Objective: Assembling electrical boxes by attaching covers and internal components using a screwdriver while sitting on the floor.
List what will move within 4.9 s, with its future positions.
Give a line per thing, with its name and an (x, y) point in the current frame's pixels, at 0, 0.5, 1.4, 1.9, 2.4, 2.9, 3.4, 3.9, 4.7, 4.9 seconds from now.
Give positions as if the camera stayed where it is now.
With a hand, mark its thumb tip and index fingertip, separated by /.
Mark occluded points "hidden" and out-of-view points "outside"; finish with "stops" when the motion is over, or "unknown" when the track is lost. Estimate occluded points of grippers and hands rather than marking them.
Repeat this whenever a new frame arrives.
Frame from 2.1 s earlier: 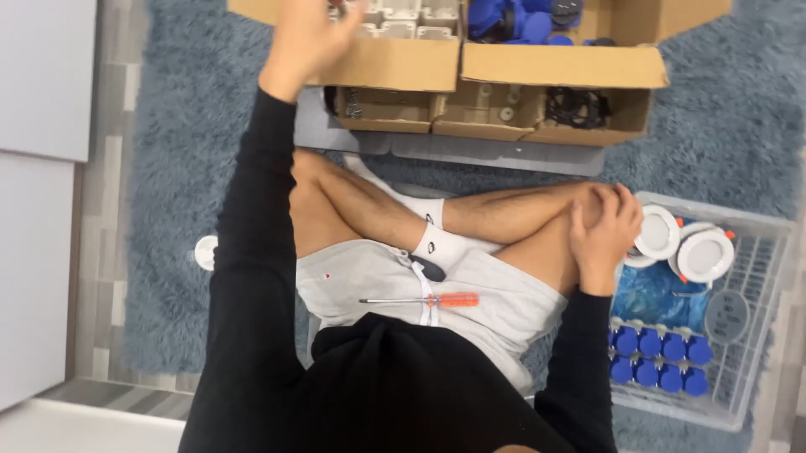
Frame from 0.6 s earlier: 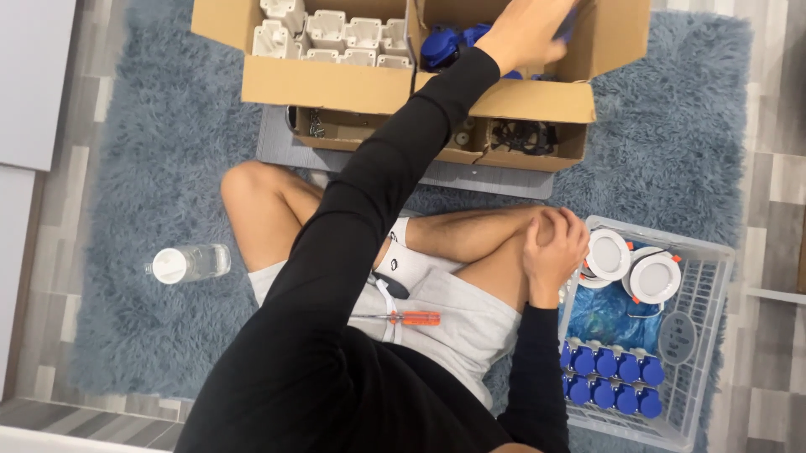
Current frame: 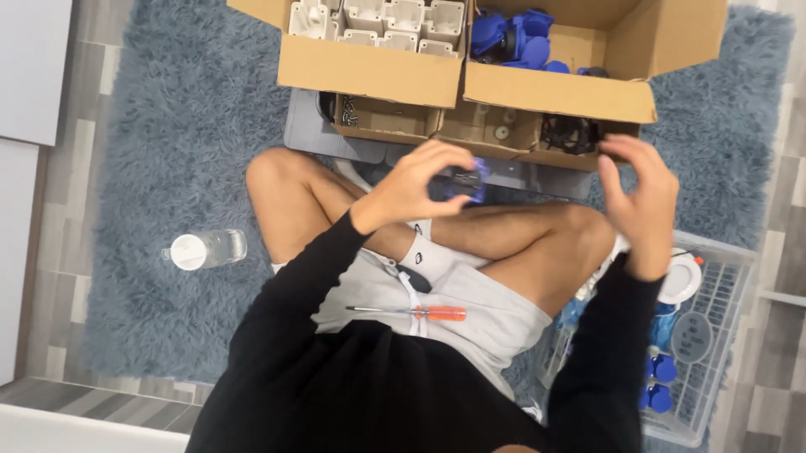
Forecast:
blue socket cover: (463, 184) (406, 175) (432, 176) stops
black rubber gasket: hidden hidden hidden hidden hidden (435, 226) (429, 192) (433, 177) stops
left hand: (462, 198)/(470, 163) (406, 193)/(405, 169) (431, 190)/(431, 170) (430, 191)/(430, 170) (430, 190)/(427, 163) (417, 225)/(420, 219) (416, 204)/(416, 198) (421, 189)/(422, 183) (424, 181)/(425, 181) (424, 179)/(427, 179)
right hand: (603, 163)/(608, 145) (546, 125)/(545, 129) unknown

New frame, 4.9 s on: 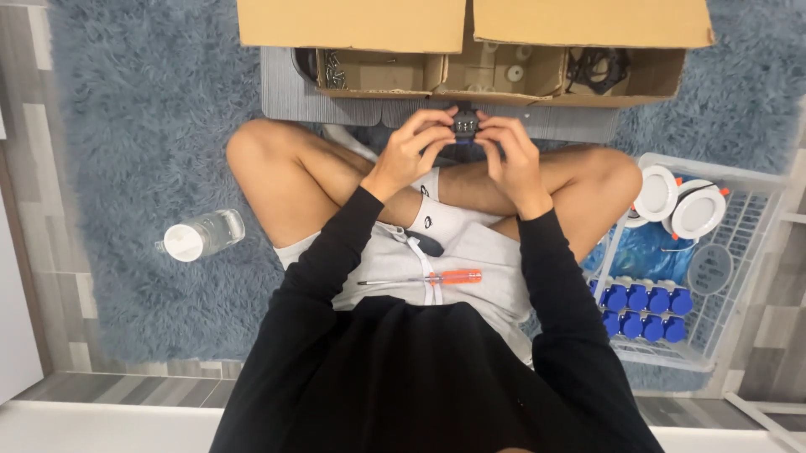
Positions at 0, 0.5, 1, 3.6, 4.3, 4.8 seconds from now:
blue socket cover: (465, 126) (466, 125) (464, 124) (538, 161) (479, 124) (464, 113)
black rubber gasket: (465, 125) (466, 125) (464, 125) (534, 164) hidden hidden
left hand: (454, 135)/(457, 136) (456, 141)/(458, 139) (464, 145)/(450, 112) outside (460, 143)/(451, 92) (458, 138)/(453, 84)
right hand: (477, 134)/(477, 134) (479, 137)/(477, 138) (479, 143)/(477, 142) (560, 172)/(547, 136) (467, 148)/(477, 105) (457, 134)/(452, 99)

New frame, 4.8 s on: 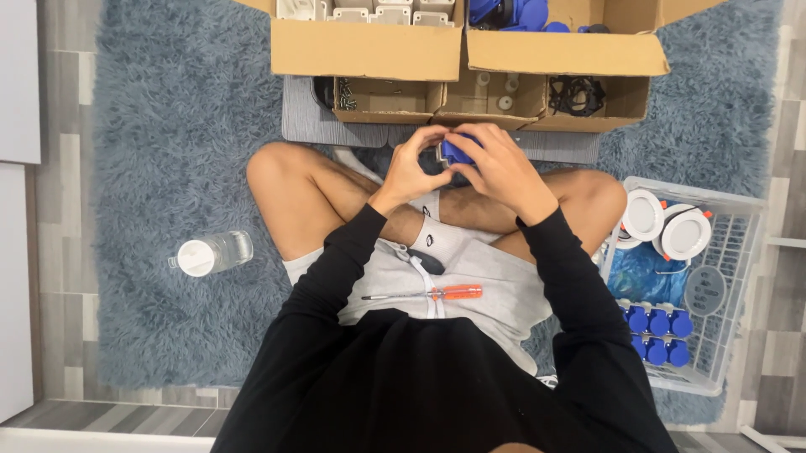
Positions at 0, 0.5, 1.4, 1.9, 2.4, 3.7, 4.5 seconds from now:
white electrical box: (442, 154) (445, 149) (463, 162) (458, 161) (457, 172) (451, 172) (457, 178)
small white round plug: hidden hidden hidden hidden hidden (482, 179) (470, 166)
left hand: (455, 173)/(448, 127) (456, 172)/(450, 130) (458, 164)/(462, 133) (452, 162)/(455, 131) (460, 171)/(447, 135) (461, 180)/(446, 147) (462, 176)/(448, 143)
right hand: (453, 166)/(448, 136) (453, 166)/(447, 140) (466, 146)/(468, 127) (478, 94)/(484, 110) (473, 86)/(490, 108) (481, 187)/(487, 169) (470, 172)/(474, 158)

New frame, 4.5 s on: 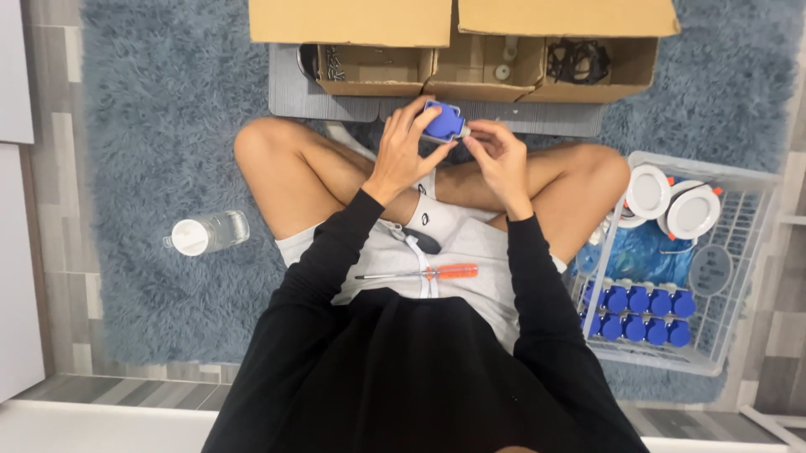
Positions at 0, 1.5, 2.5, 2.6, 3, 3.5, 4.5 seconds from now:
blue socket cover: (442, 121) (466, 160) (431, 95) (446, 97) stops
white electrical box: (441, 136) (457, 137) (429, 111) (442, 115) stops
orange-handled screwdriver: (427, 273) (427, 273) (427, 273) (427, 273) (427, 273) (427, 273) (448, 244)
left hand: (455, 141)/(441, 105) (459, 158)/(471, 157) (451, 129)/(422, 88) (446, 147)/(416, 108) (451, 204)/(443, 180) (448, 222)/(423, 218) (451, 253)/(451, 246)
right hand: (464, 138)/(469, 122) (488, 136)/(478, 150) (413, 153)/(422, 154) (420, 152)/(427, 155) (454, 179)/(458, 182) (437, 219)/(448, 209) (488, 244)/(478, 222)

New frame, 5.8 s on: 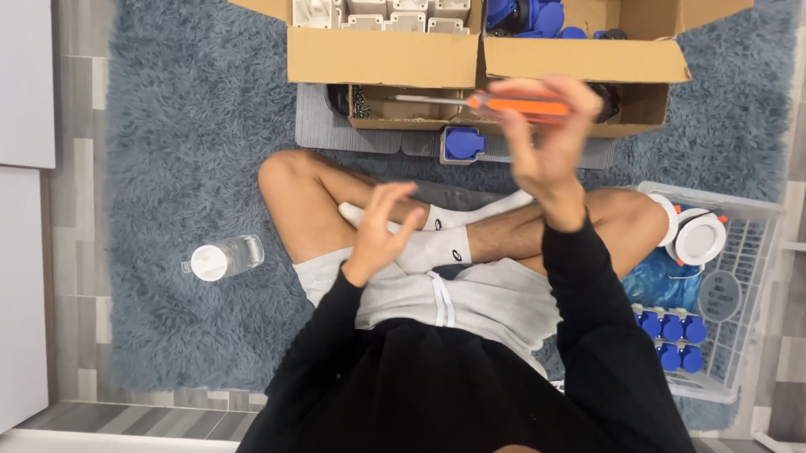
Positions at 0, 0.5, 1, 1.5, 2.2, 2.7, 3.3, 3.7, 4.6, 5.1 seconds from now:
orange-handled screwdriver: (479, 103) (415, 105) (435, 120) (484, 145) (545, 144) (549, 146) (542, 159) (550, 171) (549, 185) (562, 159)
small metal screw: hidden hidden hidden (375, 96) (394, 89) (397, 95) (404, 112) (410, 122) (411, 146) hidden
left hand: (419, 213)/(413, 186) (430, 234)/(434, 222) (411, 206)/(412, 192) (377, 113)/(367, 85) (390, 96)/(392, 86) (398, 103)/(398, 93) (400, 117)/(402, 109) (406, 123)/(407, 118) (414, 157)/(400, 154) (456, 174)/(448, 157)
right hand: (505, 108)/(544, 84) (432, 105)/(454, 78) (443, 105)/(465, 79) (489, 102)/(523, 82) (533, 110)/(570, 93) (546, 111)/(582, 94) (561, 123)/(599, 107) (571, 132)/(612, 115) (581, 147)/(623, 123) (585, 114)/(696, 70)

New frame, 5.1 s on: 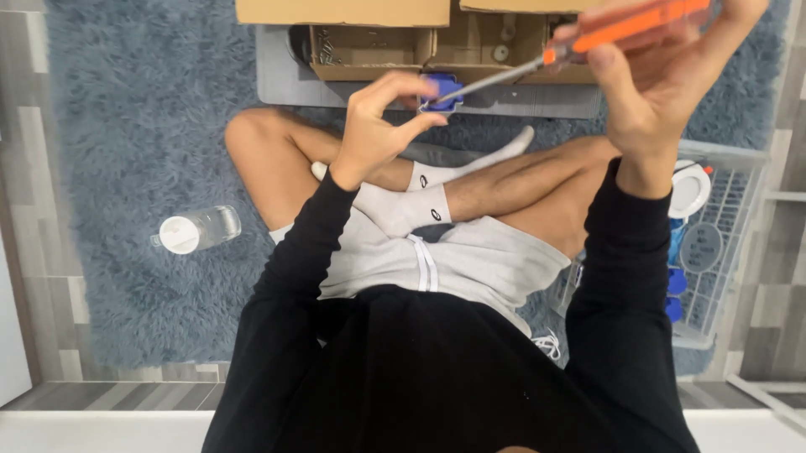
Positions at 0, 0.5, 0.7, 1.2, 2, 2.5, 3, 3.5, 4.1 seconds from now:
orange-handled screwdriver: (554, 55) (529, 27) (518, 16) (504, 10) (492, 22) (497, 8) (487, 22) stops
left hand: (441, 117)/(431, 98) (460, 113)/(448, 76) (461, 112)/(452, 85) stops

